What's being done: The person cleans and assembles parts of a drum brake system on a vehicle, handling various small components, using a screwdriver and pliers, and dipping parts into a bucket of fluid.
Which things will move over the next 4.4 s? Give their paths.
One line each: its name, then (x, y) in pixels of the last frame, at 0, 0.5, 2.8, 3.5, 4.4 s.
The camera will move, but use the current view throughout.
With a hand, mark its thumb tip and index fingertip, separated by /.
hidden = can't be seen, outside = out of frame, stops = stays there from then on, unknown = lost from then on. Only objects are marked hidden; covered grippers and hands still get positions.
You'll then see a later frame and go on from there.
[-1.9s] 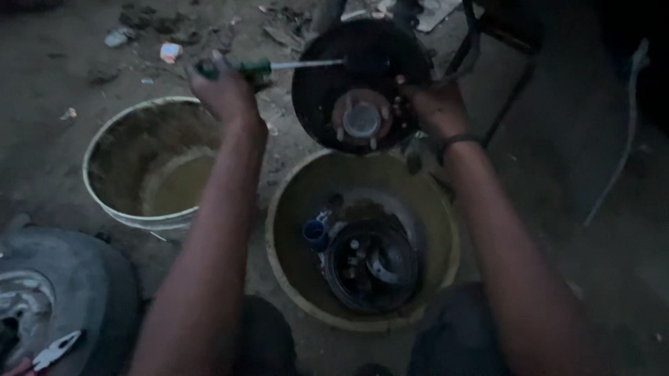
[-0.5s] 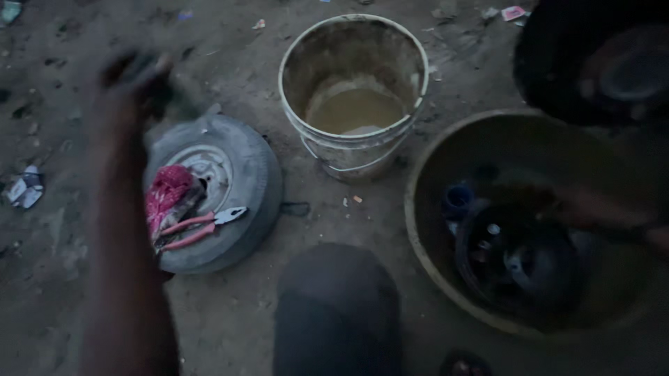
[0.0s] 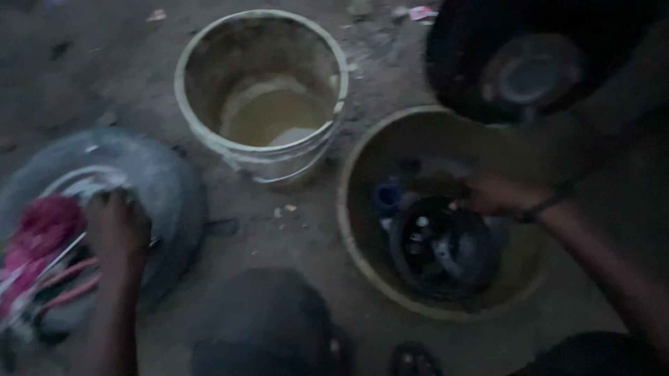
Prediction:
green-handled screwdriver: (86, 234) (128, 201) hidden hidden hidden
blue plastic cup: (388, 196) hidden outside outside outside
left hand: (135, 207)/(129, 205) (391, 211)/(413, 178) (520, 9)/outside (552, 0)/outside outside
right hand: (450, 209)/(448, 194) (532, 184)/(536, 186) (560, 46)/(546, 12) (612, 58)/(604, 8) (601, 54)/(585, 10)

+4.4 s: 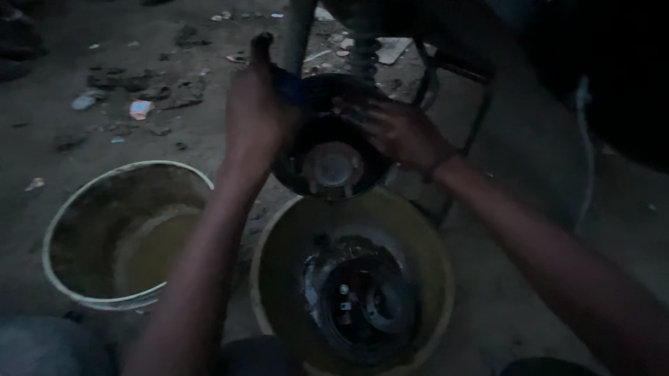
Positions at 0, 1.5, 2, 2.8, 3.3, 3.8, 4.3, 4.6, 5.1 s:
blue plastic cup: (290, 88) (283, 101) (208, 144) (224, 132) (268, 98) (229, 86) (251, 204) (260, 251) (252, 293)
left hand: (295, 93)/(265, 34) (293, 107)/(251, 53) (292, 120)/(248, 55) (298, 113)/(264, 48) (280, 109)/(241, 57) (301, 100)/(295, 59) (257, 166)/(244, 162) (285, 213)/(273, 205) (270, 254)/(262, 255)
right hand: (361, 131)/(336, 112) (343, 136)/(329, 114) (359, 137)/(329, 114) (345, 143)/(325, 117) (359, 134)/(340, 111) (325, 130)/(317, 114) (393, 177)/(410, 144) (400, 236)/(397, 200) (447, 297)/(435, 284)

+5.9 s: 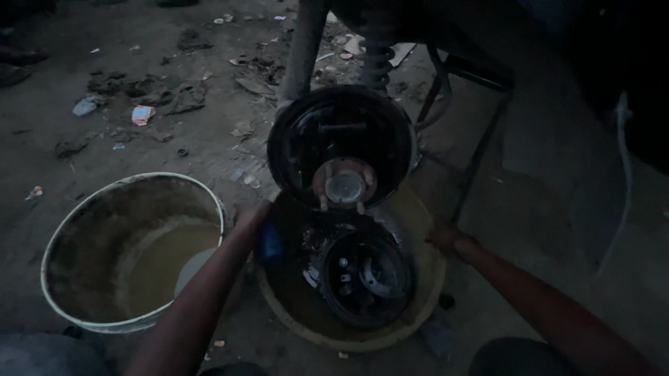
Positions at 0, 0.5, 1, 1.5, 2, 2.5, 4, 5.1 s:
blue plastic cup: (270, 242) (262, 251) (261, 241) (258, 235) (259, 233) (220, 233) (192, 247) (237, 90)
left hand: (268, 207)/(260, 213) (283, 198)/(274, 189) (293, 179)/(267, 157) (284, 161)/(266, 161) (286, 163)/(265, 158) (243, 163)/(222, 170) (198, 259)/(200, 246) (269, 83)/(230, 34)
right hand: (430, 248)/(419, 228) (381, 165)/(394, 142) (401, 158)/(403, 152) (384, 163)/(398, 154) (379, 159)/(387, 149) (390, 152)/(397, 152) (347, 148)/(319, 112) (326, 114)/(330, 81)

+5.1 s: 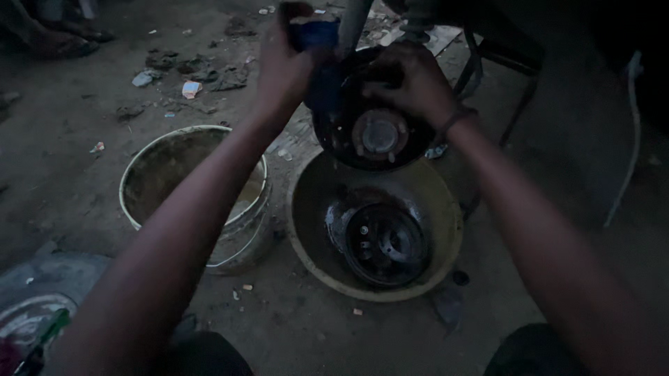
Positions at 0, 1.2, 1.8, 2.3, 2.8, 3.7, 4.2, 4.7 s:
blue plastic cup: (316, 44) hidden (206, 150) hidden hidden (212, 227) stops
small grey scrubbing piece: hidden hidden hidden hidden hidden hidden (384, 207) (383, 185)
left hand: (331, 53)/(307, 11) (358, 78)/(353, 45) (225, 129)/(221, 105) (202, 212)/(196, 200) (215, 225)/(213, 217) (258, 165)/(254, 160) (387, 194)/(373, 164) (390, 196)/(389, 180)
right hand: (371, 90)/(378, 61) (368, 85)/(365, 60) (395, 99)/(381, 92) (392, 241)/(373, 237) (366, 257)/(359, 253) (380, 264)/(377, 263) (390, 180)/(388, 182) (387, 184)/(401, 171)

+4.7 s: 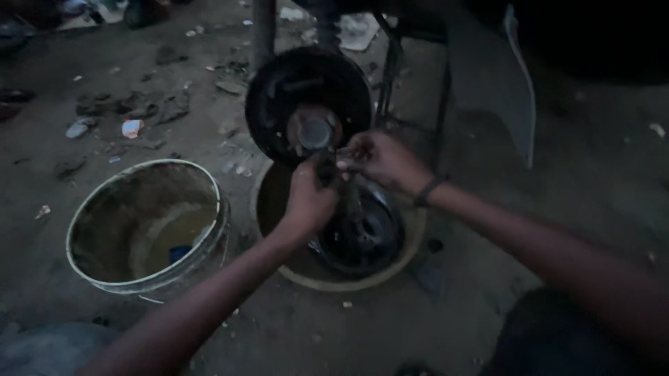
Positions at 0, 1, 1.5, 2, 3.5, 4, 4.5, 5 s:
left hand: (343, 178)/(340, 163) (319, 169)/(330, 140) (265, 111)/(263, 89) (284, 101)/(279, 100) (301, 94)/(298, 95) (298, 71)/(292, 70) (299, 65)/(291, 54) (272, 115)/(268, 105)
right hand: (340, 168)/(352, 153) (367, 144)/(369, 137) (367, 113)/(373, 106) (345, 70)/(347, 66) (345, 55)/(342, 43) stops

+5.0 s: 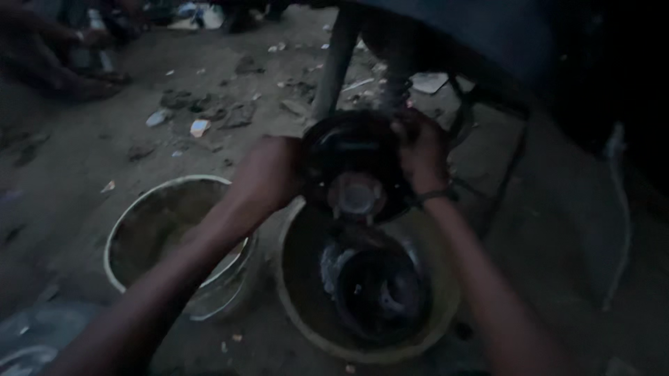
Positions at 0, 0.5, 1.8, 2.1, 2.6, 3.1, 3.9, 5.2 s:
left hand: (302, 172)/(301, 159) (330, 135)/(324, 130) (332, 121)/(326, 114) (333, 118)/(318, 107) (325, 121)/(317, 120) (309, 176)/(308, 165) (328, 171)/(316, 161) (328, 166)/(326, 163)

